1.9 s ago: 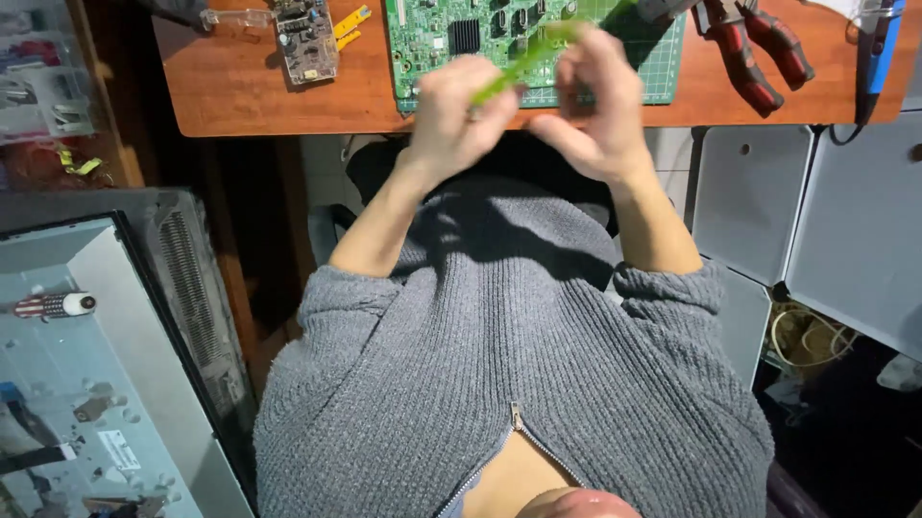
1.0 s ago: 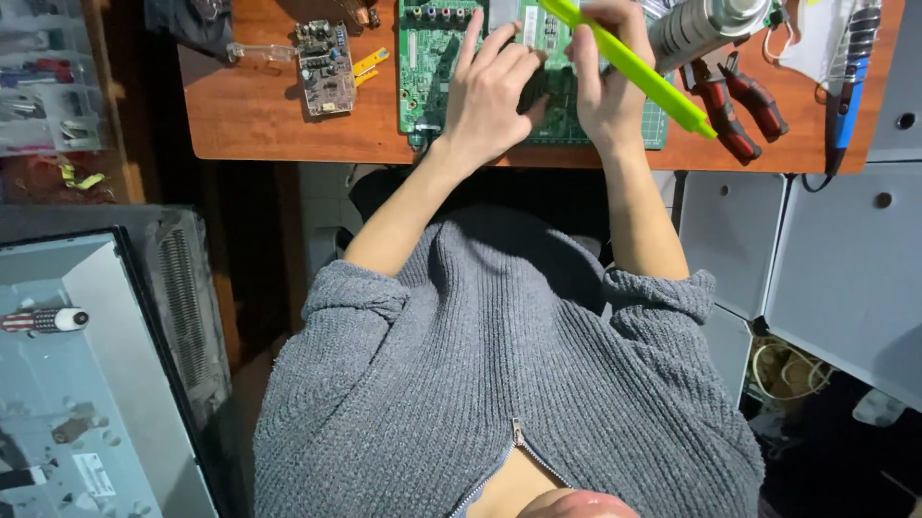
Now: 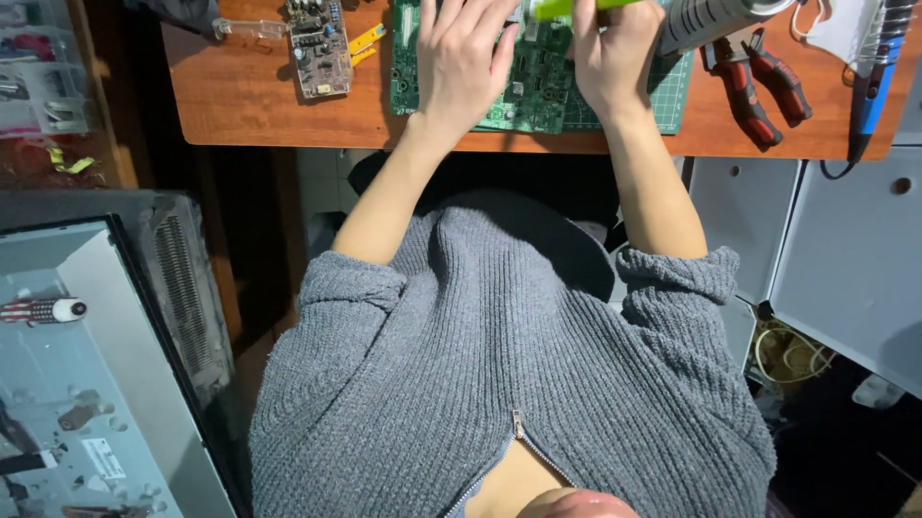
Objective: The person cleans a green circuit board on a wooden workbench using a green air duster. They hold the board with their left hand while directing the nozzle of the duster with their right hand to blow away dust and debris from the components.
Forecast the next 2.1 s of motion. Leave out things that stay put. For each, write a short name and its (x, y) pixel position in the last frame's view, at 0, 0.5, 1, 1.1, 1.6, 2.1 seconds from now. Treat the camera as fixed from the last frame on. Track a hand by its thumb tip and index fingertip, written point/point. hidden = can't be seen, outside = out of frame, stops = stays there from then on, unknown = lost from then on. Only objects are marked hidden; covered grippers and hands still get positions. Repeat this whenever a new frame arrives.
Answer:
lime green cleaning tool: (591, 4) (647, 26) (643, 8) (632, 13) (641, 24) (646, 21)
left hand: (515, 23)/outside (518, 23)/outside (521, 26)/(519, 9) (522, 25)/(519, 11) (498, 19)/(517, 5) (486, 24)/(515, 5)
right hand: outside/(580, 27) outside/(571, 23) outside/(579, 15) outside/(580, 17) outside/(577, 7) outside

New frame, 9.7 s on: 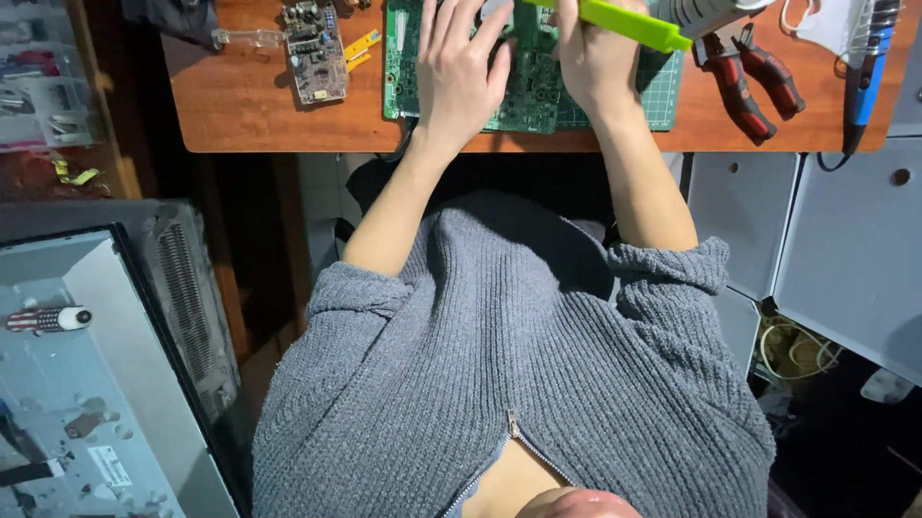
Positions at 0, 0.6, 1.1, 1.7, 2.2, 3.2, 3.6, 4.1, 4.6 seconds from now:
lime green cleaning tool: (612, 19) (611, 22) (620, 26) (630, 31) (636, 25) (625, 43) (623, 43) (624, 43) (632, 42)

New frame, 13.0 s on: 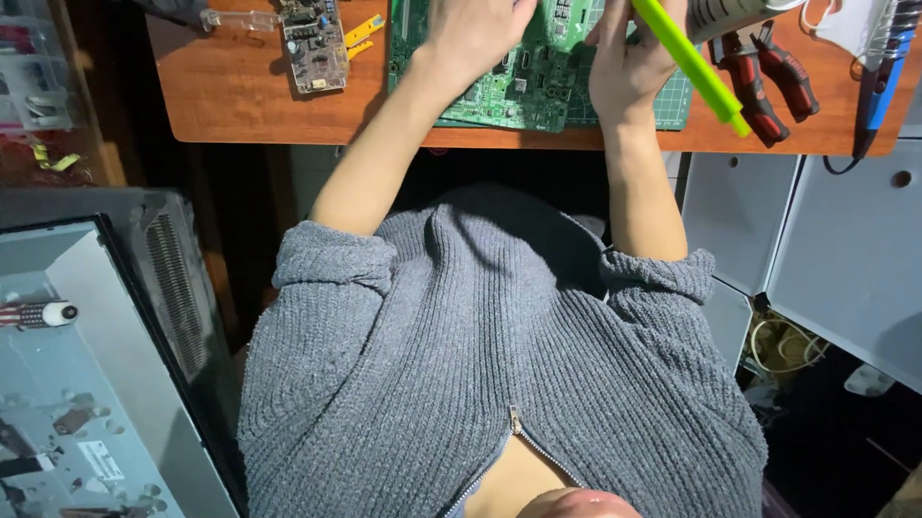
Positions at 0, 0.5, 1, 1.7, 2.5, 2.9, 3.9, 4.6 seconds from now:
lime green cleaning tool: (684, 55) (697, 20) (649, 11) outside outside outside outside (644, 7)
right hand: outside outside/(595, 26) outside outside outside outside outside outside

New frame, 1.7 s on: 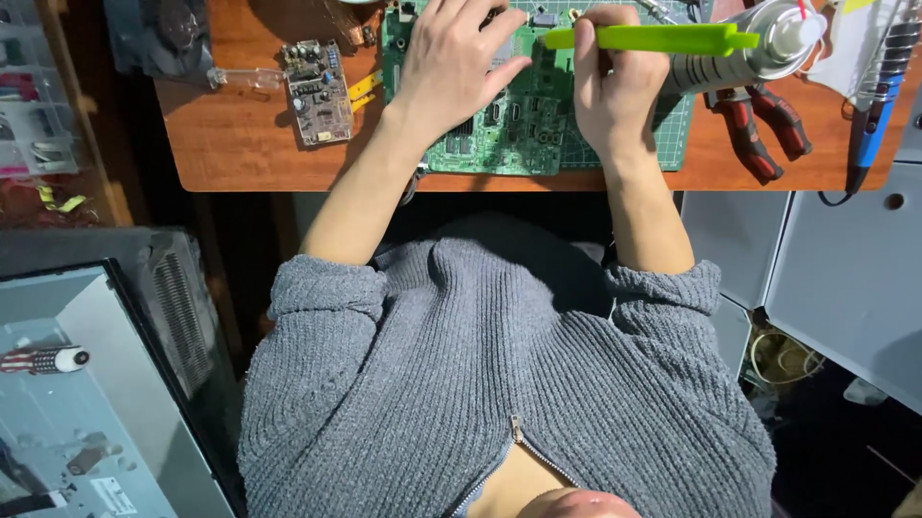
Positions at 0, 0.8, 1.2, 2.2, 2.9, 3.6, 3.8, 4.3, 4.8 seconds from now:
lime green cleaning tool: (648, 39) (655, 42) (667, 33) (657, 53) (640, 63) (653, 52) (644, 57) stops
left hand: (526, 56)/(518, 18) (524, 48)/(514, 18) (526, 46)/(519, 19) (523, 43)/(517, 19) (525, 43)/outside (522, 43)/(519, 18) stops
right hand: (586, 26)/(582, 31) (607, 20)/(597, 31) (612, 19)/(606, 28) (610, 27)/(601, 17) (598, 29)/(589, 21) (615, 24)/(602, 24) (609, 24)/(598, 23) (601, 29)/(595, 24) (613, 24)/(603, 9)

